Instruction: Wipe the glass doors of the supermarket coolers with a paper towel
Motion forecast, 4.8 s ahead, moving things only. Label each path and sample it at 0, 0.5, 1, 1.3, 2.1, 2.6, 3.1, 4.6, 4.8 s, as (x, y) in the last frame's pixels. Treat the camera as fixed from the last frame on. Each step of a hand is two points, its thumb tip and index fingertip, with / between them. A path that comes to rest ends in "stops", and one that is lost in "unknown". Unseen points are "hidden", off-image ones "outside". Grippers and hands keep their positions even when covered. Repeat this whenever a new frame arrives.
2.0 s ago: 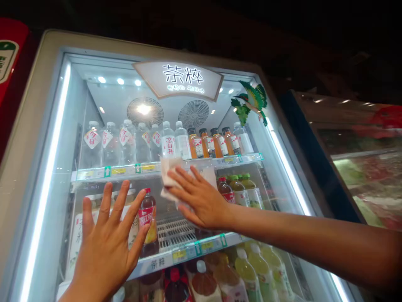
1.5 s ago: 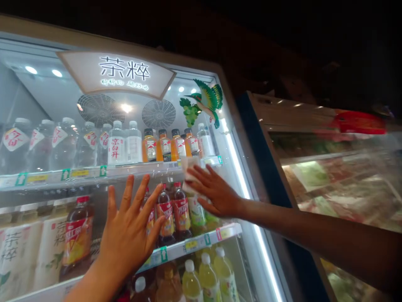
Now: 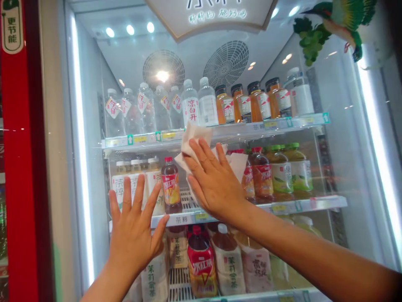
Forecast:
white paper towel: (204, 153) (185, 184) (245, 214) (359, 171) outside (326, 217) (213, 222) (376, 240) outside
left hand: (167, 215)/(160, 185) (148, 236)/(137, 207) (190, 239)/(182, 209) (249, 232)/(250, 198) (321, 231)/(324, 198) (263, 246)/(263, 213) unknown
right hand: (190, 185)/(180, 162) (170, 212)/(163, 189) (231, 226)/(227, 205) (313, 197)/(330, 170) (379, 194)/outside (295, 227)/(301, 203) (192, 240)/(186, 221) (339, 256)/(354, 232) (362, 237)/(391, 213)

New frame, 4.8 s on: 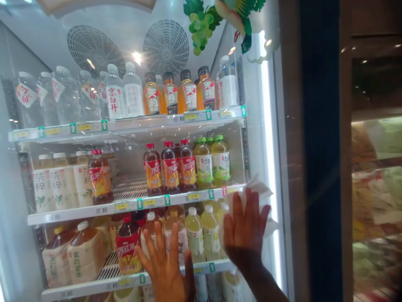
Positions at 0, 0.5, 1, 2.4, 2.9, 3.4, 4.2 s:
white paper towel: (254, 205) (214, 209) (134, 232) (215, 223) (280, 202) (219, 193) (70, 196)
right hand: (227, 219)/(235, 200) (194, 226)/(198, 209) (118, 246)/(114, 224) (198, 240)/(197, 218) (251, 230)/(262, 211) (198, 215)/(199, 194) (56, 211)/(53, 190)

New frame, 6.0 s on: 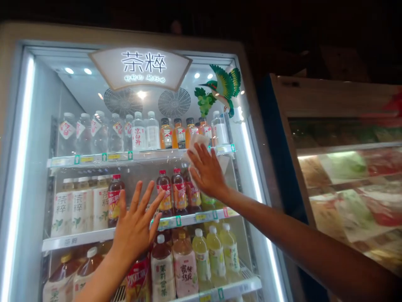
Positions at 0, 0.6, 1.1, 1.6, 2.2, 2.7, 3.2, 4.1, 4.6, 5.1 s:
white paper towel: (203, 150) (108, 155) (105, 138) (185, 133) (224, 155) (211, 130) (136, 166) (128, 204) (180, 218) (236, 195)
left hand: (163, 215)/(166, 192) (82, 198)/(71, 173) (77, 200)/(59, 173) (132, 192)/(121, 163) (182, 186)/(184, 160) (158, 180)/(157, 155) (117, 190)/(107, 164) (102, 261)/(96, 234) (164, 242)/(159, 218) (194, 236)/(191, 213)
right hand: (189, 175)/(185, 156) (102, 169)/(93, 152) (100, 159)/(94, 142) (168, 153)/(167, 134) (218, 174)/(215, 154) (194, 156)/(193, 138) (128, 176)/(122, 157) (112, 232)/(111, 210) (169, 228)/(167, 208) (224, 214)/(228, 196)

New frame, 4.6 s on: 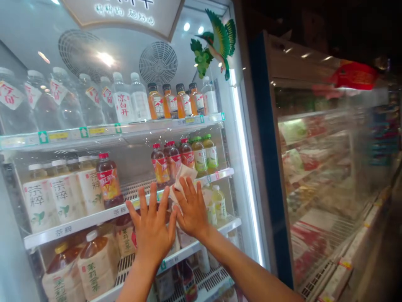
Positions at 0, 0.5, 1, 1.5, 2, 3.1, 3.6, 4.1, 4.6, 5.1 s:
white paper towel: (187, 185) (233, 157) (207, 178) (143, 219) (147, 268) (228, 203) (240, 219) (169, 225) (128, 243) (125, 239)
left hand: (174, 209)/(168, 187) (200, 198)/(198, 178) (165, 234)/(164, 213) (98, 267)/(89, 245) (99, 285)/(86, 265) (191, 241)/(191, 227) (194, 241)/(195, 226) (125, 288)/(114, 273) unknown
right hand: (176, 196)/(174, 177) (222, 176)/(228, 158) (195, 204)/(195, 186) (131, 245)/(125, 228) (134, 271)/(128, 252) (224, 224)/(220, 208) (228, 227)/(232, 211) (152, 256)/(151, 237) (102, 270)/(101, 249) (112, 244)/(105, 229)

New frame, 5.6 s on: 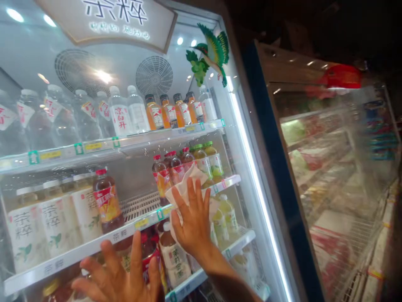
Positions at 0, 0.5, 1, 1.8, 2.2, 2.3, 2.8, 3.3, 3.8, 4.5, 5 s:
white paper towel: (190, 190) (248, 190) (225, 198) (98, 257) (87, 273) (109, 213) (204, 182) (236, 184) (236, 171) (134, 221) (75, 218)
left hand: (149, 254)/(138, 238) (214, 222)/(219, 201) (186, 235)/(184, 214) outside outside (45, 301)/(6, 293) (162, 232)/(151, 213) (216, 204)/(214, 182) (209, 206)/(205, 185) (87, 261)/(77, 233) outside
right hand: (177, 220)/(172, 199) (238, 206)/(240, 188) (212, 212)/(213, 193) (84, 277)/(61, 259) (83, 277)/(57, 259) (99, 245)/(82, 222) (196, 206)/(194, 186) (231, 198)/(229, 180) (224, 189)/(226, 170) (118, 234)/(105, 211) (46, 264)/(41, 236)

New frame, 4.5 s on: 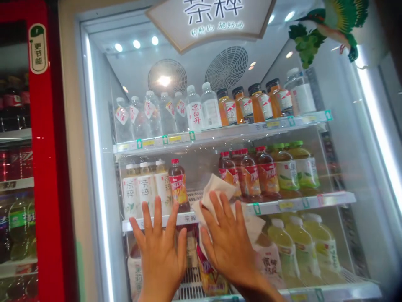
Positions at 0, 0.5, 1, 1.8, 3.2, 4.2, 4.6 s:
white paper towel: (223, 206) (172, 190) (219, 209) (364, 200) (220, 214) (237, 279) (331, 253)
left hand: (178, 226)/(177, 202) (139, 236)/(130, 213) (175, 231)/(170, 208) (307, 223)/(315, 193) (166, 252)/(164, 229) (179, 263)/(178, 241) (244, 264)/(253, 241)
right hand: (203, 214)/(199, 190) (154, 218)/(152, 197) (203, 221)/(200, 198) (333, 211)/(342, 185) (200, 238)/(202, 214) (222, 283)/(210, 259) (299, 261)/(299, 235)

